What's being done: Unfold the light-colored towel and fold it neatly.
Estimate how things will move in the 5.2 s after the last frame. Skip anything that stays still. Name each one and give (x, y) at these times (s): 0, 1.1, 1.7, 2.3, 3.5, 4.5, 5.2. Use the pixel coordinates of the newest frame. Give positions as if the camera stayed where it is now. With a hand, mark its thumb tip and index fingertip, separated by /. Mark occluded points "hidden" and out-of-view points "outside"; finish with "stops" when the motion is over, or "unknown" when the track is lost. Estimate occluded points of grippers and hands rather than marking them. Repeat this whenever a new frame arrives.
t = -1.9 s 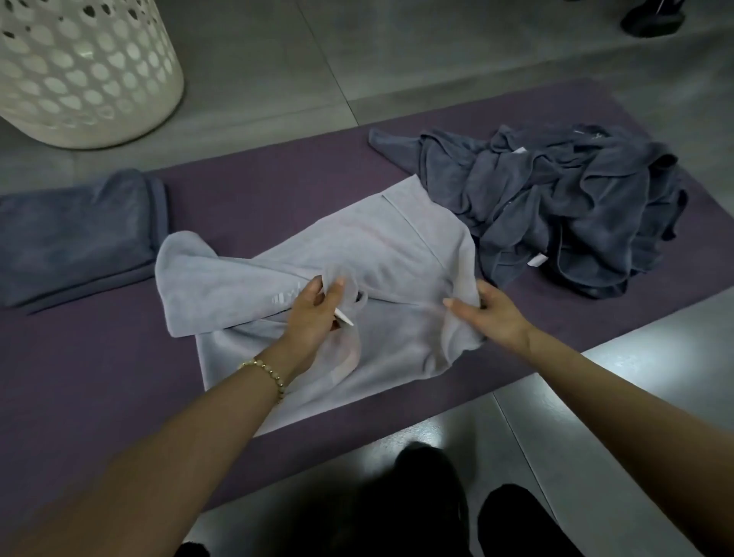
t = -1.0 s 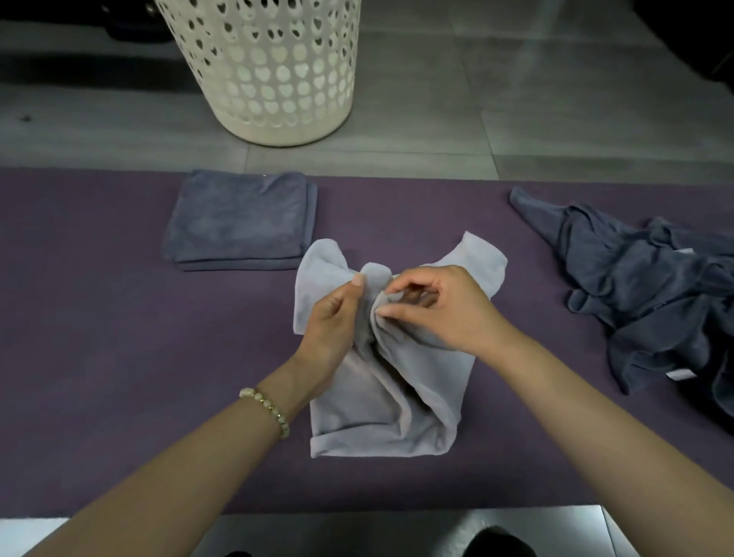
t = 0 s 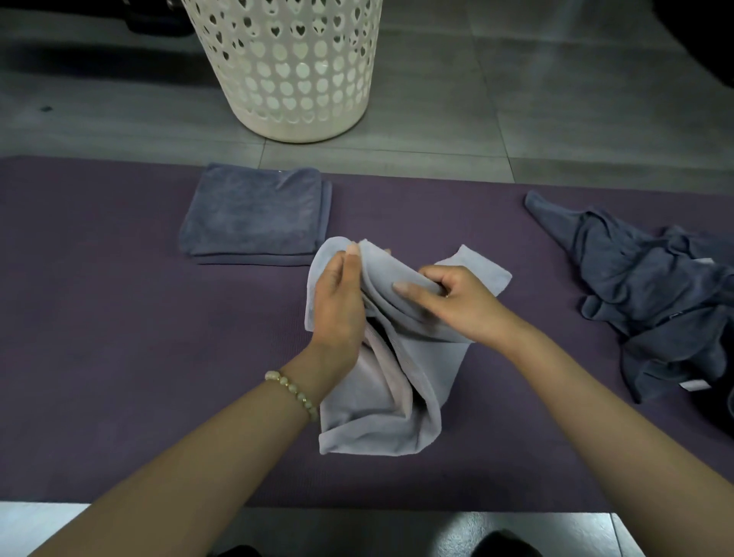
light gray towel: (392, 345) (354, 349) (351, 348) (378, 351) (389, 358) (380, 353) (373, 352)
left hand: (355, 246)/(383, 271) (305, 311)/(306, 320) (285, 282)/(287, 293) (363, 300)/(360, 282) (395, 320)/(391, 322) (397, 279)/(377, 310) (409, 299)/(394, 316)
right hand: (395, 282)/(432, 304) (399, 334)/(420, 323) (407, 360)/(422, 355) (440, 314)/(460, 305) (445, 355)/(461, 327) (417, 312)/(421, 314) (407, 294)/(410, 283)

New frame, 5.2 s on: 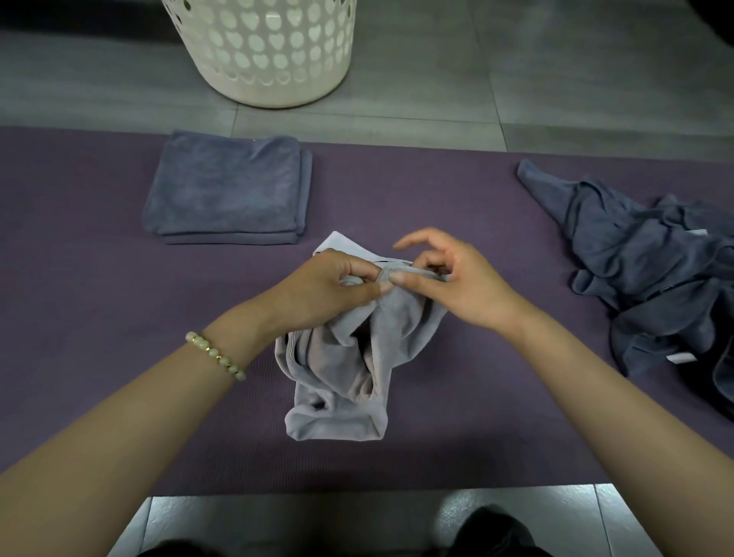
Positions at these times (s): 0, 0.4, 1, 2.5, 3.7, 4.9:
light gray towel: (356, 339) (366, 288) hidden (438, 506) (399, 322) (409, 351)
left hand: (393, 281)/(378, 299) (371, 138)/(313, 162) unknown
right hand: (391, 276)/(394, 263) (499, 168)/(505, 184) unknown

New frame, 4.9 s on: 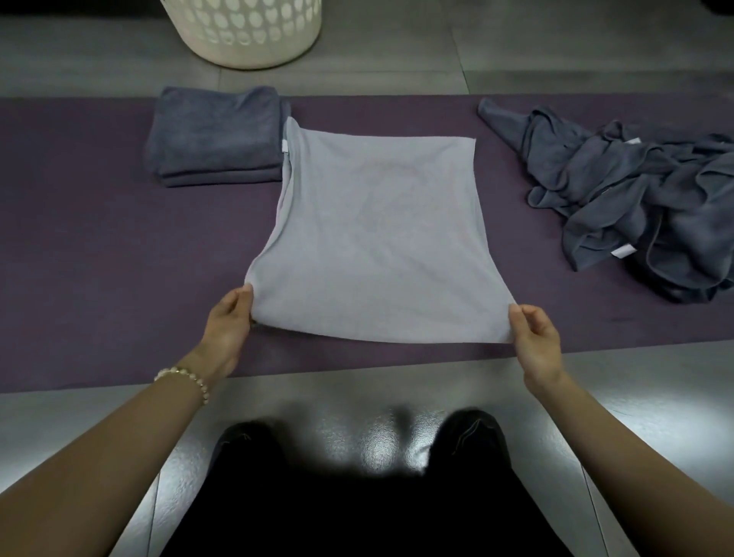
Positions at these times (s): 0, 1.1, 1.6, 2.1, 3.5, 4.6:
light gray towel: (378, 239) (379, 243) (376, 245) (379, 243) (380, 245) (378, 196)
left hand: (251, 286)/(264, 296) (267, 318)/(265, 323) (245, 320)/(238, 351) (259, 311)/(246, 306) (272, 288)/(271, 300) (277, 214)/(277, 219)
right hand: (513, 306)/(509, 310) (339, 353)/(334, 329) (343, 350)/(335, 331) (355, 332)/(353, 312) (482, 298)/(487, 313) (464, 230)/(468, 233)

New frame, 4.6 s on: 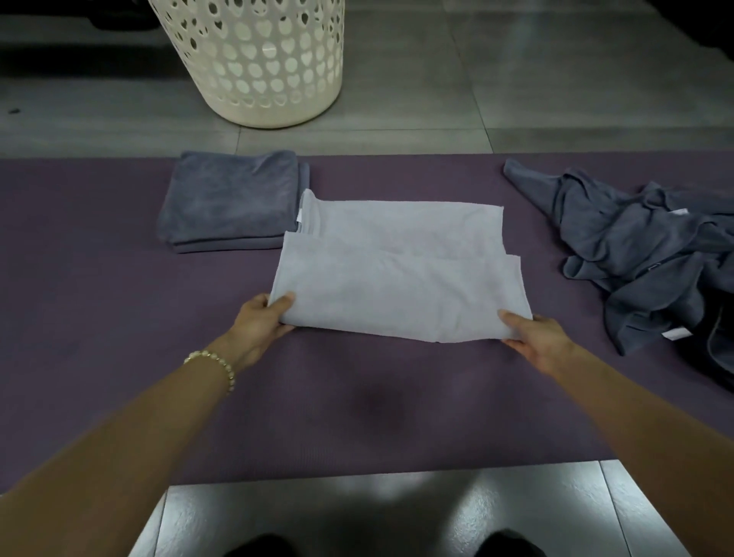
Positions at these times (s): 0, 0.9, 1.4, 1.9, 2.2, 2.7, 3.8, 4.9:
light gray towel: (401, 273) (385, 353) (378, 358) (378, 353) (374, 358) (374, 358) (385, 352) (381, 325)
left hand: (292, 293)/(292, 296) (262, 355)/(244, 334) (290, 397)/(279, 392) (256, 399)/(253, 400) (250, 392)/(252, 392) (267, 428)/(248, 427) (251, 336)/(261, 350) (257, 339)/(257, 361)
right hand: (497, 312)/(500, 312) (375, 353)/(385, 322) (287, 349)/(285, 370) (318, 388)/(321, 394) (321, 403)/(324, 412) (332, 358)/(326, 370) (490, 337)/(497, 336) (500, 344)/(510, 368)

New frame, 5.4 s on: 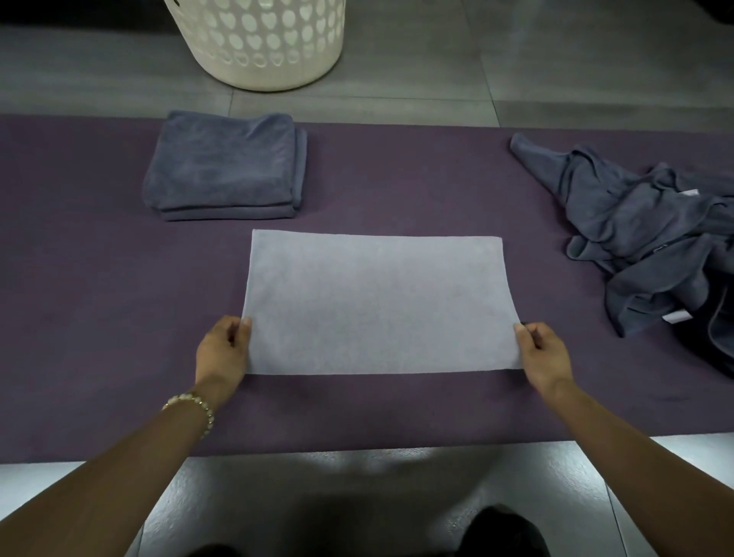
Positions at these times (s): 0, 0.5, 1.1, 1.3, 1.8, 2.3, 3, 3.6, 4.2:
light gray towel: (378, 304) (382, 304) (393, 303) (433, 293) (423, 315) (426, 322) (417, 324) (329, 209) (263, 283)
left hand: (247, 317)/(247, 333) (272, 325)/(250, 328) (305, 277)/(301, 248) (418, 268)/(421, 237) (426, 291)/(424, 254) (440, 257)/(426, 225) (452, 270)/(427, 257) (319, 69)/(321, 90) (87, 254)/(108, 257)
right hand: (518, 326)/(522, 343) (438, 347)/(442, 306) (448, 322)/(448, 305) (494, 302)/(456, 313) (488, 294)/(486, 305) (504, 302)/(504, 319) (508, 304)/(510, 312) (404, 200)/(362, 230) (239, 251)/(251, 238)

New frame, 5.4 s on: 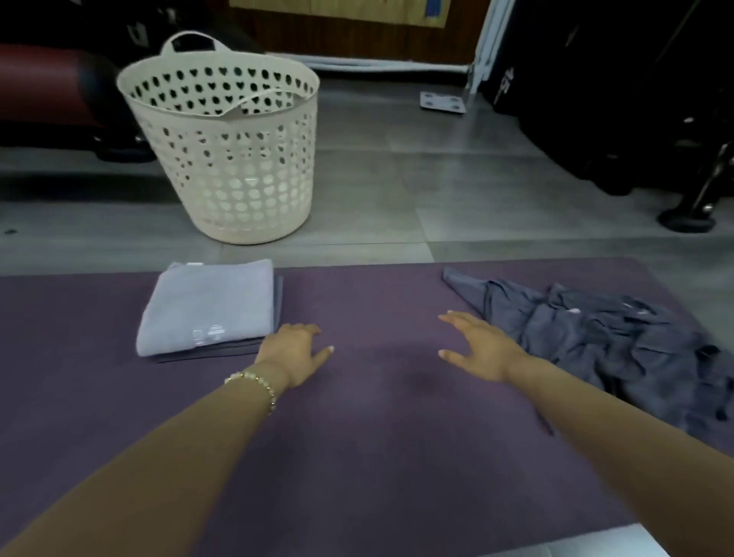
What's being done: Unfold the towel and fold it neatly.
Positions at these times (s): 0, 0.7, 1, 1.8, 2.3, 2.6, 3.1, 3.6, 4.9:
dark gray towel with logo: hidden hidden (665, 371) (564, 366) (574, 359) (580, 351) (503, 249) hidden (377, 397)
left hand: (333, 343)/(319, 325) (504, 404)/(480, 385) (507, 392)/(486, 392) (509, 360)/(505, 363) (521, 318)/(520, 321) (529, 290)/(525, 326) outside unknown
right hand: (436, 350)/(439, 311) (631, 380)/(644, 365) (599, 374)/(597, 361) (576, 348)/(592, 338) (569, 323)/(573, 335) (572, 292)/(566, 310) outside unknown

